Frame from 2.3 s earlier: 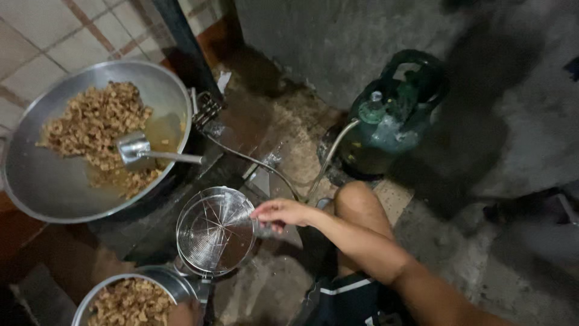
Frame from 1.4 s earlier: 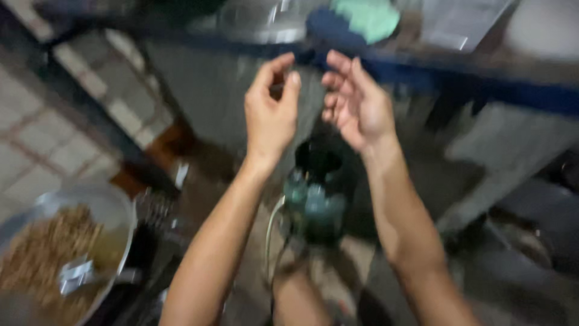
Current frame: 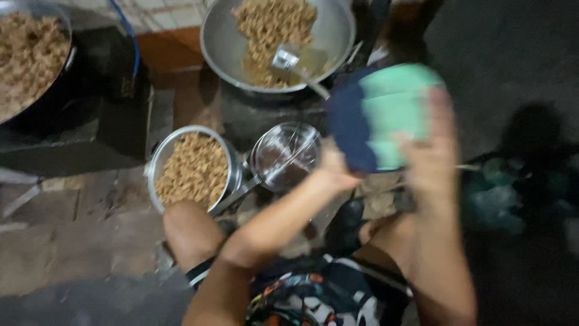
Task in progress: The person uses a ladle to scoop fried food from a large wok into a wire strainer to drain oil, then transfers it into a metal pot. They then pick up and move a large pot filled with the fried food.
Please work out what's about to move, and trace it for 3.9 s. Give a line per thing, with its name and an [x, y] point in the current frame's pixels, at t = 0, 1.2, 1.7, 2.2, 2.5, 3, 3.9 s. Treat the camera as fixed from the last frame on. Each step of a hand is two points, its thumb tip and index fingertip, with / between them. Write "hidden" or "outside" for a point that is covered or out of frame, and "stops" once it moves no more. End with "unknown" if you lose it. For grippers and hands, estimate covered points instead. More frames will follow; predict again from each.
long-handled steel ladle: [299, 71] [267, 89] [273, 80] [270, 83] [273, 80] [263, 76] [274, 82]
navy and green pot holder: [385, 118] [185, 104] [193, 110] [230, 130] [182, 127] [157, 91] [184, 132]
large two-handled metal wok: [279, 36] [254, 64] [253, 65] [236, 62] [239, 57] [242, 65] [237, 64]
left hand: [347, 117]/[357, 116] [188, 94]/[186, 105] [202, 115]/[193, 121] [238, 126]/[228, 140] [181, 123]/[177, 137] [160, 86]/[157, 95] [161, 124]/[178, 120]
right hand: [397, 141]/[427, 94] [303, 133]/[307, 116] [299, 128]/[304, 113] [301, 127]/[305, 112] [306, 125]/[309, 110] [306, 136]/[310, 116] [302, 133]/[309, 122]

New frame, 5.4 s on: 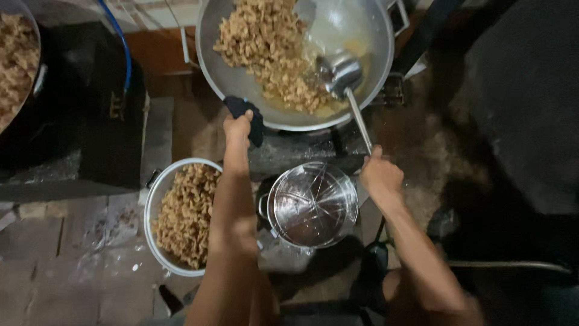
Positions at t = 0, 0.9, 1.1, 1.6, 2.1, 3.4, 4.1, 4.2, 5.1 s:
long-handled steel ladle: [350, 96] [329, 88] [323, 89] [343, 124] [360, 213] [343, 93] [294, 92] [287, 96] [337, 129]
navy and green pot holder: [246, 116] [249, 118] [247, 116] [253, 121] [249, 122] [251, 128] [249, 118] [250, 121] [250, 122]
large two-handled metal wok: [295, 50] [285, 48] [284, 45] [292, 77] [293, 91] [291, 76] [289, 58] [291, 59] [288, 75]
left hand: [250, 108]/[235, 107] [253, 116]/[242, 114] [251, 114]/[238, 113] [257, 120]/[248, 120] [254, 118]/[244, 115] [255, 124]/[242, 122] [256, 117]/[242, 121] [257, 116]/[236, 117] [255, 119]/[238, 112]
right hand: [367, 154]/[378, 147] [348, 118]/[355, 120] [353, 109]/[349, 119] [402, 181]/[383, 181] [396, 273]/[395, 265] [384, 146]/[381, 151] [317, 129]/[322, 127] [310, 131]/[313, 133] [391, 195]/[380, 193]

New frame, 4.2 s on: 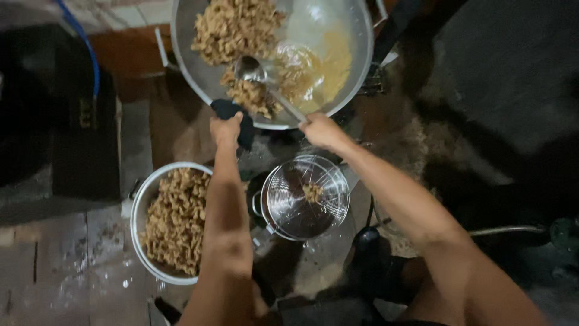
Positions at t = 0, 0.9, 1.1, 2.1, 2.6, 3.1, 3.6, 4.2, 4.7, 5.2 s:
long-handled steel ladle: [271, 89] [328, 120] [347, 162] [366, 209] [337, 77] [329, 53] [313, 58] [276, 102] [331, 124] [359, 208]
large two-handled metal wok: [271, 50] [268, 65] [270, 72] [273, 73] [272, 60] [267, 57] [269, 57] [268, 52] [270, 79] [280, 73]
right hand: [299, 124]/[302, 124] [389, 181]/[377, 179] [417, 236]/[407, 237] [420, 268]/[413, 261] [376, 129]/[377, 124] [360, 98]/[362, 80] [338, 101]/[346, 90] [316, 122]/[314, 129] [401, 185]/[395, 187] [398, 265]/[397, 247]

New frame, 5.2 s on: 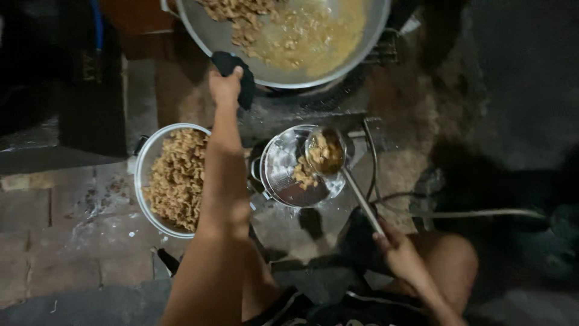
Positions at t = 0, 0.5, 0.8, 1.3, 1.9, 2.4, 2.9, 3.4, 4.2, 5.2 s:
long-handled steel ladle: [346, 175] [337, 173] [343, 173] [345, 172] [344, 176] [362, 106] [252, 37] [304, 20] [315, 22] [283, 56]
navy and green pot holder: [235, 73] [225, 67] [187, 45] [172, 28] [229, 75] [230, 72] [231, 73] [226, 77] [233, 78] [235, 76]
large two-handled metal wok: [283, 27] [277, 18] [276, 3] outside [280, 3] outside outside outside [276, 9] [277, 2]
left hand: [238, 67]/[217, 68] [231, 62]/[212, 66] [191, 38]/[167, 48] [186, 21]/[182, 33] [235, 69]/[222, 70] [236, 63]/[219, 72] [238, 67]/[223, 74] [232, 69]/[217, 76] [239, 72]/[222, 81] [242, 67]/[228, 76]
right hand: [376, 232]/[378, 216] [389, 243]/[381, 214] [384, 248]/[388, 223] [382, 247]/[390, 228] [380, 250]/[385, 234] [410, 199]/[414, 179] [324, 87]/[309, 63] [357, 61]/[351, 42] [353, 68]/[358, 55] [324, 92]/[320, 97]

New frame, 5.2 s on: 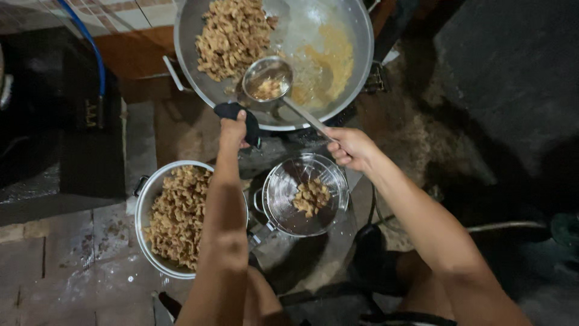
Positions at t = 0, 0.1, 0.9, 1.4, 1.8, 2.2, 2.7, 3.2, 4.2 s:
long-handled steel ladle: [286, 101] [298, 102] [351, 191] [350, 195] [363, 164] [319, 50] [284, 85] [263, 94] [355, 190]
large two-handled metal wok: [273, 52] [274, 55] [274, 71] [274, 71] [276, 70] [278, 58] [278, 59] [274, 53] [278, 74]
left hand: [245, 111]/[232, 119] [246, 111]/[236, 112] [246, 111]/[239, 121] [246, 114]/[241, 123] [246, 113]/[237, 120] [246, 113]/[232, 126] [248, 110]/[233, 123] [245, 108]/[238, 123] [250, 105]/[247, 113]
right hand: [327, 129]/[323, 134] [341, 142]/[335, 142] [382, 252]/[386, 233] [388, 262]/[391, 241] [419, 243]/[401, 239] [344, 96]/[347, 92] [309, 126]/[317, 127] [294, 127]/[295, 130] [396, 263]/[397, 241]

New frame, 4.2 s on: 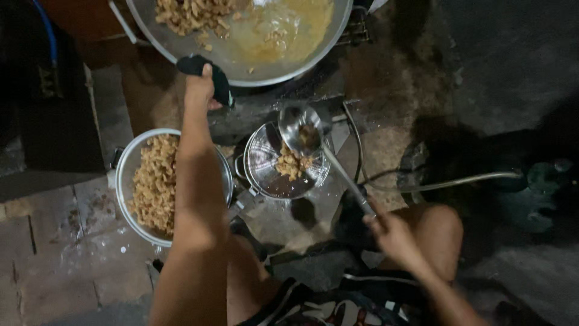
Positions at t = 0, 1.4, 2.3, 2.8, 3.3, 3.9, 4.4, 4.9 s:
long-handled steel ladle: [326, 152] [297, 11] [271, 64] [323, 148] [319, 153] [336, 137] [290, 8] [241, 52]
navy and green pot holder: [207, 75] [205, 82] [202, 79] [205, 81] [205, 83] [206, 84] [203, 86] [203, 78]
large two-handled metal wok: [240, 27] [234, 11] [229, 14] [237, 32] [236, 34] [239, 34] [232, 12] [230, 9]
left hand: [211, 65]/[211, 75] [206, 70]/[194, 84] [204, 67]/[203, 80] [208, 71]/[201, 84] [206, 71]/[197, 85] [207, 72]/[201, 83] [204, 73]/[192, 88] [204, 69]/[193, 85]
right hand: [366, 222]/[367, 201] [320, 64]/[327, 50] [336, 120]/[330, 113] [363, 210]/[361, 200] [359, 221]/[363, 198] [405, 207]/[392, 201] [309, 56]/[316, 44] [278, 77]/[280, 83]

